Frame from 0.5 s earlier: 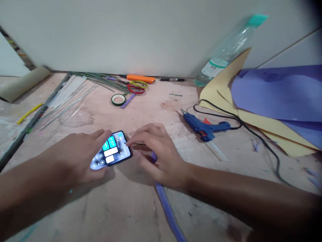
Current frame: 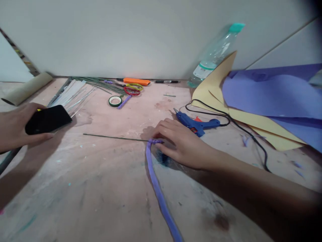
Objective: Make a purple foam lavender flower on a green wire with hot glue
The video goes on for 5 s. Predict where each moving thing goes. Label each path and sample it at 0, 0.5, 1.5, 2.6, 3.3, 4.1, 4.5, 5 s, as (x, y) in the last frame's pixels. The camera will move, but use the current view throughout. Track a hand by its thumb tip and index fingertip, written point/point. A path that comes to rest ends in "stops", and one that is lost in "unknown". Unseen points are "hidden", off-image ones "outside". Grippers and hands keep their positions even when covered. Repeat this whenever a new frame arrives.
green wire with purple foam strip wound on it: (149, 143) (146, 141) (129, 138) stops
black smartphone: (83, 139) (51, 123) (40, 127) stops
right hand: (157, 143)/(155, 141) (153, 141)/(151, 141) (126, 143)/(130, 147) (123, 144)/(131, 150) (120, 146)/(133, 149) (125, 143)/(134, 148) (126, 143)/(135, 147) (135, 135)/(139, 141)

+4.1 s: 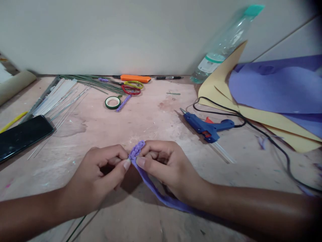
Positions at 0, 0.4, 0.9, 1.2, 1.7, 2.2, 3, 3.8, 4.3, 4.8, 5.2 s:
blue hot glue gun: (204, 126) (204, 126) (204, 126) (204, 126) (204, 126) (204, 126) (198, 128) (177, 119) (187, 105) (172, 161) (170, 158)
left hand: (130, 163)/(125, 178) (130, 160)/(126, 175) (129, 161)/(123, 174) (129, 158)/(125, 172) (132, 162)/(128, 175) (130, 158)/(125, 174) (140, 195)/(147, 173) (132, 200)/(136, 179) (132, 201)/(134, 184) (131, 200)/(134, 185) (129, 200)/(133, 186)
right hand: (129, 163)/(141, 168) (130, 161)/(141, 165) (141, 150)/(147, 157) (134, 155)/(136, 158) (137, 158)/(138, 165) (192, 102)/(198, 125) (204, 134)/(195, 128) (174, 122)/(174, 130) (185, 111)/(185, 110) (161, 164)/(160, 158) (159, 159)/(160, 159)

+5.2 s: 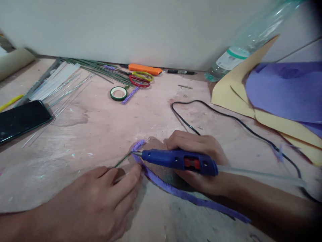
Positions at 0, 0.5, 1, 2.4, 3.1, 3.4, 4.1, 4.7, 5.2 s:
blue hot glue gun: (182, 161) (181, 162) (182, 162) (185, 165) (186, 167) (189, 168) (189, 170) (187, 179) (163, 157)
left hand: (132, 202)/(136, 185) (130, 201)/(137, 186) (130, 203)/(142, 184) (125, 202)/(134, 193) (122, 205)/(131, 197) (122, 205)/(132, 196) (123, 204)/(133, 195) (120, 207)/(132, 193) (123, 206)/(135, 187)
right hand: (169, 161)/(170, 161) (167, 162)/(173, 162) (169, 162)/(176, 162) (170, 164)/(177, 162) (175, 165)/(182, 164) (176, 166)/(184, 165) (177, 168)/(183, 166) (178, 176)/(187, 169) (158, 161)/(182, 167)

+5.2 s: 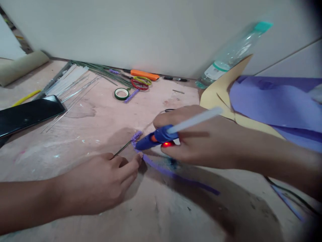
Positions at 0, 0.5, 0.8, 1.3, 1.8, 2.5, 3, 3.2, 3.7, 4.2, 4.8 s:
green wire with purple foam strip wound on it: (134, 141) (134, 140) (135, 140) (137, 124) (134, 131) (136, 134) (135, 134) (134, 134) (132, 136) stops
blue hot glue gun: (157, 137) (170, 114) (175, 104) (182, 110) stops
left hand: (124, 183)/(134, 170) (120, 183)/(132, 174) (123, 183)/(132, 175) (136, 174)/(120, 188) (135, 141)/(136, 141) (137, 147)/(141, 144) (138, 146)/(145, 145) (137, 147)/(145, 149) (132, 144)/(138, 158) (123, 132)/(133, 161) (129, 146)/(135, 148)

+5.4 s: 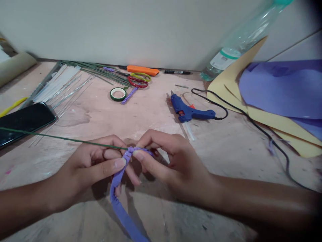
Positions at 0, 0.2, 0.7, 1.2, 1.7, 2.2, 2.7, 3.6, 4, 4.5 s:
left hand: (128, 162)/(135, 169) (127, 160)/(135, 165) (123, 149)/(132, 167) (125, 158)/(134, 165) (129, 161)/(138, 181) (129, 160)/(134, 171) (129, 155)/(136, 176) (134, 160)/(133, 177) (131, 160)/(131, 174) (125, 154)/(128, 172)
right hand: (132, 152)/(136, 160) (132, 155)/(139, 163) (135, 151)/(145, 176) (134, 151)/(139, 168) (135, 154)/(142, 165) (137, 156)/(146, 161) (133, 160)/(147, 165) (135, 154)/(137, 165) (136, 156)/(139, 163) (137, 158)/(138, 164)

